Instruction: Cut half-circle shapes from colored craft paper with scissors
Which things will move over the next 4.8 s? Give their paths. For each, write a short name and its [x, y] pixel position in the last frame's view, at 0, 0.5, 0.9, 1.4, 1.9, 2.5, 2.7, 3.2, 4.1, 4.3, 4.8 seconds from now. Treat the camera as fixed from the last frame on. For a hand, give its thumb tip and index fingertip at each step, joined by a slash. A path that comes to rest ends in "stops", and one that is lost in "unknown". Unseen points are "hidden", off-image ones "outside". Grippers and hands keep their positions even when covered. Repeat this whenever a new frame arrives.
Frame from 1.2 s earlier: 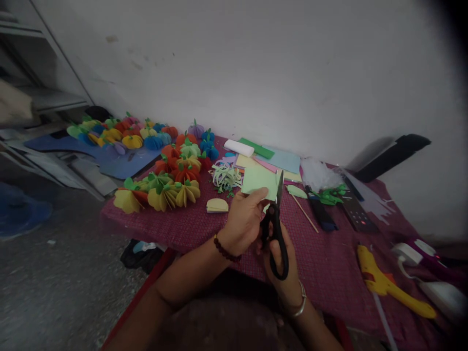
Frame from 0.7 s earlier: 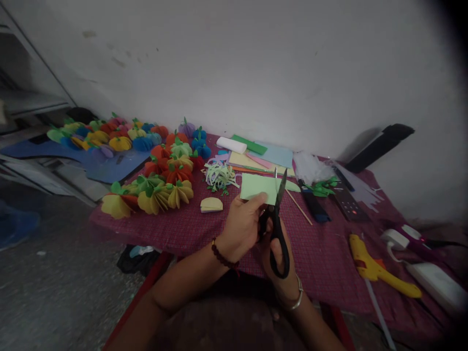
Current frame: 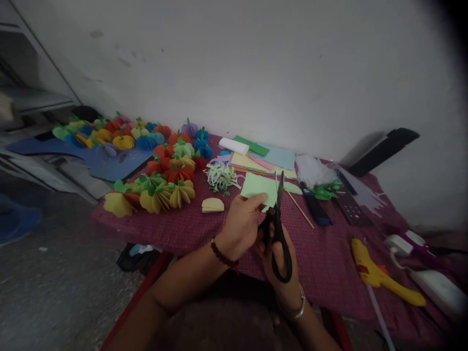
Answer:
left hand: [272, 194]/[264, 194] [273, 195]/[266, 193] [272, 194]/[264, 190] [272, 199]/[266, 194] [272, 198]/[265, 195] [268, 196]/[264, 190] [266, 196]/[264, 188] [262, 195]/[260, 189] [262, 200]/[261, 198] [264, 206]/[263, 201] [262, 204]/[262, 198]
right hand: [273, 239]/[262, 229] [275, 241]/[262, 233] [275, 242]/[263, 237] [278, 243]/[262, 236] [279, 244]/[265, 236] [277, 243]/[266, 239] [276, 242]/[264, 238] [276, 240]/[265, 233] unknown

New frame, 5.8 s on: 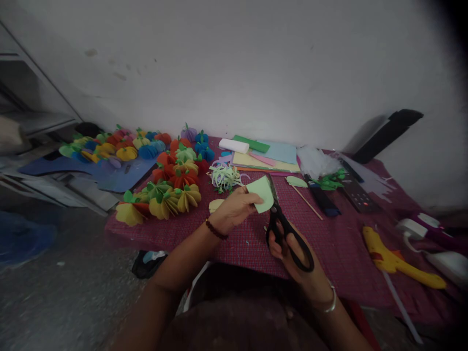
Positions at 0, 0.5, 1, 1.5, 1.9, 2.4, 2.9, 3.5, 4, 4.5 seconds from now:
black-handled scissors: [281, 220] [281, 222] [252, 236] [254, 237] [254, 237] [252, 238] [250, 235] [251, 236] [287, 224] [274, 226]
light green paper piece: [260, 193] [259, 193] [246, 177] [270, 208] [274, 210] [254, 191] [238, 177] [228, 169] [234, 172] [239, 179]
left hand: [267, 202]/[267, 194] [263, 202]/[266, 196] [250, 182]/[248, 180] [275, 222]/[273, 216] [276, 225]/[276, 217] [261, 189]/[255, 188] [241, 173]/[237, 172] [230, 165]/[225, 166] [237, 169]/[232, 169] [241, 174]/[240, 172]
right hand: [287, 233]/[274, 225] [286, 234]/[273, 224] [264, 249]/[254, 225] [280, 220]/[280, 210] [270, 217]/[268, 209] [264, 236]/[263, 230] [268, 256]/[254, 240] [265, 247]/[255, 230] [291, 246]/[283, 224] [286, 241]/[269, 221]

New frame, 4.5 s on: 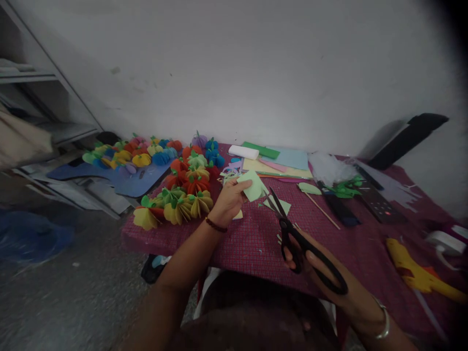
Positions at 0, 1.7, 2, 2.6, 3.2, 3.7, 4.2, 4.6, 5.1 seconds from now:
light green paper piece: [252, 185] [272, 205] [272, 205] [271, 205] [270, 205] [269, 206] [270, 205] [268, 206] [266, 205]
left hand: [255, 180]/[252, 178] [282, 201]/[273, 198] [282, 202]/[271, 201] [281, 202]/[272, 199] [281, 201]/[270, 200] [279, 203]/[270, 200] [281, 201]/[275, 202] [279, 202]/[273, 200] [276, 203]/[271, 201]
right hand: [304, 250]/[284, 228] [298, 243]/[281, 230] [295, 242]/[281, 229] [294, 241]/[280, 232] [296, 244]/[284, 230] [299, 243]/[284, 226] [303, 245]/[289, 232] [299, 243]/[286, 230] [297, 244]/[283, 227]

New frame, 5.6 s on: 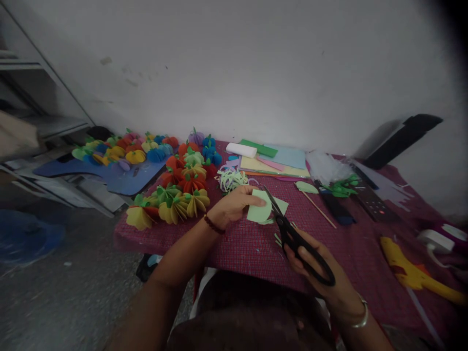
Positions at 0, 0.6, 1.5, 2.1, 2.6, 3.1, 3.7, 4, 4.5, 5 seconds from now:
black-handled scissors: [288, 232] [286, 234] [288, 235] [291, 234] [296, 229] [302, 228] [301, 230] [313, 220] [266, 255] [267, 254]
light green paper piece: [260, 207] [253, 206] [264, 217] [260, 216] [260, 216] [261, 217] [260, 220] [254, 193] [249, 184] [259, 192]
left hand: [272, 206]/[265, 202] [266, 209]/[259, 202] [277, 221]/[272, 215] [271, 221]/[270, 217] [270, 220]/[270, 217] [270, 221]/[270, 217] [269, 224]/[270, 219] [262, 192]/[255, 189] [255, 180]/[247, 180] [257, 197]/[255, 193]
right hand: [295, 246]/[283, 228] [292, 248]/[280, 228] [290, 246]/[279, 224] [294, 245]/[283, 225] [298, 240]/[286, 219] [302, 240]/[288, 221] [301, 242]/[288, 223] [313, 238]/[303, 213] [287, 272]/[269, 258] [287, 188]/[280, 184]

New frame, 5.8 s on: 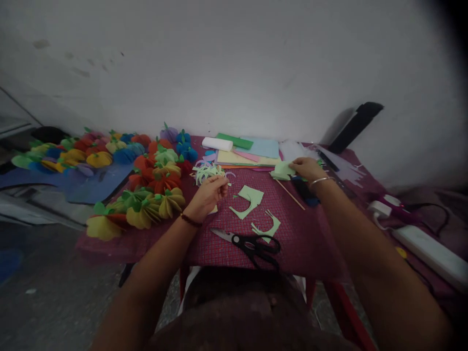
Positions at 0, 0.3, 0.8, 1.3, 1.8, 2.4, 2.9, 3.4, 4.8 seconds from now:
curved light green paper scrap: [271, 231] [271, 231] [271, 231] [271, 231] [271, 231] [281, 226] [274, 175] hidden hidden
left hand: [231, 179]/[226, 184] [234, 183]/[228, 187] [241, 197]/[237, 200] [239, 215]/[240, 218] [217, 164]/[218, 166] [274, 231]/[271, 229] [258, 186]/[259, 189] [240, 190]/[243, 188] [247, 197]/[248, 196]
right hand: [287, 165]/[288, 169] [284, 170]/[284, 172] [257, 192]/[258, 188] [264, 196]/[261, 190] [267, 197]/[263, 196] [272, 195]/[267, 191] unknown

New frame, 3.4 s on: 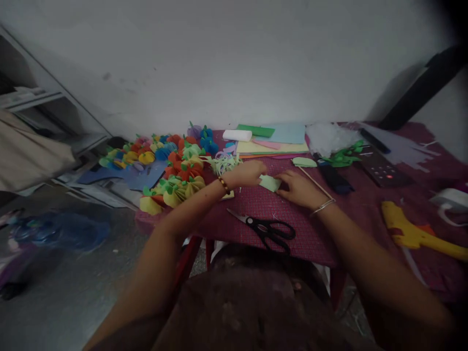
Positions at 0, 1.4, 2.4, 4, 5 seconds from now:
left hand: [255, 178]/[259, 176] [263, 185]/[265, 185] [263, 185]/[266, 185] [249, 162]/[255, 161] [242, 162]/[248, 163]
right hand: [277, 191]/[272, 182] [277, 185]/[273, 187] [306, 165]/[305, 165] [271, 186]/[273, 183] [293, 159]/[293, 160]

